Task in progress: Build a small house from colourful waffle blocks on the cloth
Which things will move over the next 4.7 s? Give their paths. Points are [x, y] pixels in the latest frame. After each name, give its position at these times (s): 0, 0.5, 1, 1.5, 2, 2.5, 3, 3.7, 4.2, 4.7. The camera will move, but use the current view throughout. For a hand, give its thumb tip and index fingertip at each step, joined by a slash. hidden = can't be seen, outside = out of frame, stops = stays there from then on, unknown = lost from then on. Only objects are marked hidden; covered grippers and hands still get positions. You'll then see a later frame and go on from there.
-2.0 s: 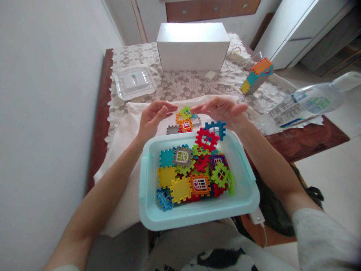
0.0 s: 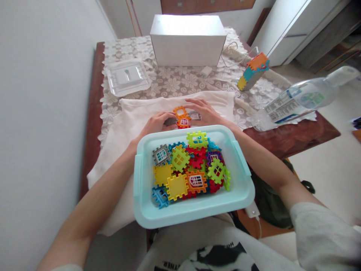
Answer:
orange waffle block with white window: [183, 120] [185, 118] [188, 116] [190, 117] [192, 113] [192, 113] [194, 115] [195, 111] [189, 119] [189, 120]
orange open-frame waffle block: [180, 112] [180, 112] [180, 112] [180, 112] [180, 112] [177, 116] [178, 123] stops
right hand: [185, 122]/[183, 112] [187, 125]/[181, 114] [188, 121]/[186, 115] [188, 123]/[189, 115] [192, 118]/[188, 110] [191, 119]/[186, 109] [192, 124]/[187, 113] [191, 117]/[189, 108] [188, 127]/[186, 119] [186, 126]/[186, 119]

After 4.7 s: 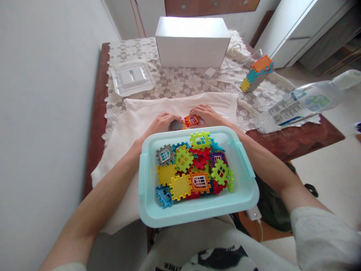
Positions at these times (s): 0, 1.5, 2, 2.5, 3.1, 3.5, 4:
grey solid waffle block: [177, 125] [179, 115] [179, 115] [180, 114] [178, 116] stops
orange waffle block with white window: [193, 120] [201, 110] [197, 113] [191, 113] [190, 114] [190, 111] [189, 114]
orange open-frame waffle block: [183, 125] [186, 116] [185, 117] hidden hidden hidden hidden
red window waffle block: [191, 122] [198, 109] [195, 113] [192, 112] [192, 115] [194, 112] [194, 113]
left hand: [179, 132]/[180, 124] [182, 121]/[183, 113] [182, 122]/[182, 112] [182, 122]/[184, 110] [183, 122]/[185, 114] [183, 119]/[184, 112] [183, 122]/[184, 111]
right hand: [189, 127]/[189, 120] [197, 116]/[195, 108] [195, 121]/[186, 110] [184, 121]/[184, 112] [183, 122]/[184, 113] [184, 124]/[181, 105] [185, 122]/[181, 101]

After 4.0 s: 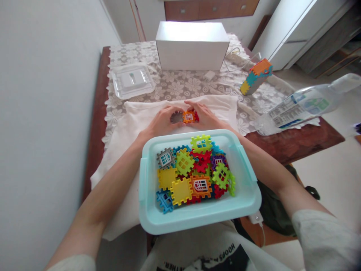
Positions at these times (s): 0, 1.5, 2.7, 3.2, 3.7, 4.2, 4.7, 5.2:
orange waffle block with white window: [189, 117] [183, 118] [180, 122] stops
orange open-frame waffle block: hidden [196, 110] [194, 119] stops
red window waffle block: [195, 117] [202, 114] [201, 115] [203, 115] [203, 108] [202, 114] [202, 114] [204, 116]
left hand: [184, 125]/[184, 114] [181, 124]/[182, 115] [186, 127]/[187, 118] [188, 127]/[191, 121] [188, 126]/[187, 127] stops
right hand: [185, 124]/[181, 103] [197, 114]/[193, 110] [190, 125]/[189, 118] [194, 127]/[191, 116] [198, 111]/[200, 107] [198, 117]/[196, 119] [198, 115]/[194, 112] [201, 117]/[197, 114]

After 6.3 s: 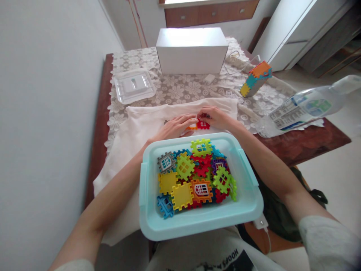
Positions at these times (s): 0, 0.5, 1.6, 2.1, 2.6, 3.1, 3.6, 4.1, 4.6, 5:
left hand: [192, 132]/[198, 124] [193, 134]/[200, 130] [189, 129]/[196, 123] [189, 129]/[196, 123] [185, 127]/[193, 124] stops
right hand: [200, 120]/[197, 121] [213, 124]/[206, 117] [204, 113]/[201, 114] [204, 115]/[199, 114] [204, 111]/[205, 112] [204, 112]/[208, 114] [204, 111]/[207, 112] [198, 106]/[200, 113] [202, 102]/[199, 114] [199, 100]/[199, 114]

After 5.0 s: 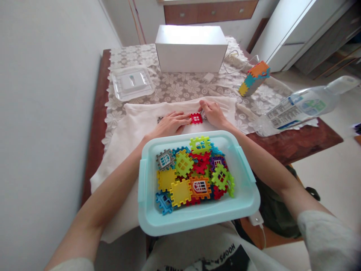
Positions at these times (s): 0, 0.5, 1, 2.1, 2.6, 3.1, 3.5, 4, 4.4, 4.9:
grey solid waffle block: [160, 119] [162, 120] [165, 122] [170, 116] [171, 115] [172, 116] [171, 117] [170, 117] [172, 116] [169, 116]
left hand: [185, 126]/[192, 124] [181, 127]/[190, 121] [162, 129]/[165, 120] [172, 125]/[173, 116] [173, 126]/[172, 115] [173, 126]/[174, 117] [171, 126]/[172, 117] [171, 127]/[173, 117] [172, 125]/[176, 116] [170, 125]/[173, 117]

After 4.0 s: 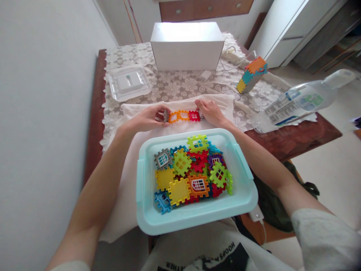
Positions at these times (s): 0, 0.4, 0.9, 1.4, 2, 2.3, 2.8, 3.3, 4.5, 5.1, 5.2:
grey solid waffle block: [166, 117] [168, 115] [165, 115] [168, 115] [168, 114] [168, 114] [168, 114] [169, 114] [169, 112] [173, 111] [173, 111]
grey waffle block with white window: [201, 115] [201, 115] [201, 115] [201, 115] [201, 115] [200, 115] [201, 115] [202, 109] [202, 109] [197, 106] [196, 106]
left hand: [169, 126]/[171, 116] [170, 124]/[173, 115] [168, 124]/[170, 116] [172, 124]/[173, 115] [173, 122]/[173, 116] [173, 122]/[173, 117] [174, 122]/[173, 116] [177, 119]/[175, 115] [171, 124]/[172, 106] [176, 123]/[172, 105] [176, 123]/[173, 105]
right hand: [194, 98]/[199, 112] [196, 102]/[197, 113] [195, 102]/[197, 113] [195, 103]/[197, 113] [194, 102]/[197, 113] [194, 102]/[197, 114] [194, 102]/[196, 114] [192, 107]/[193, 109] [197, 121]/[192, 94] [191, 118]/[196, 83] [191, 119]/[196, 83]

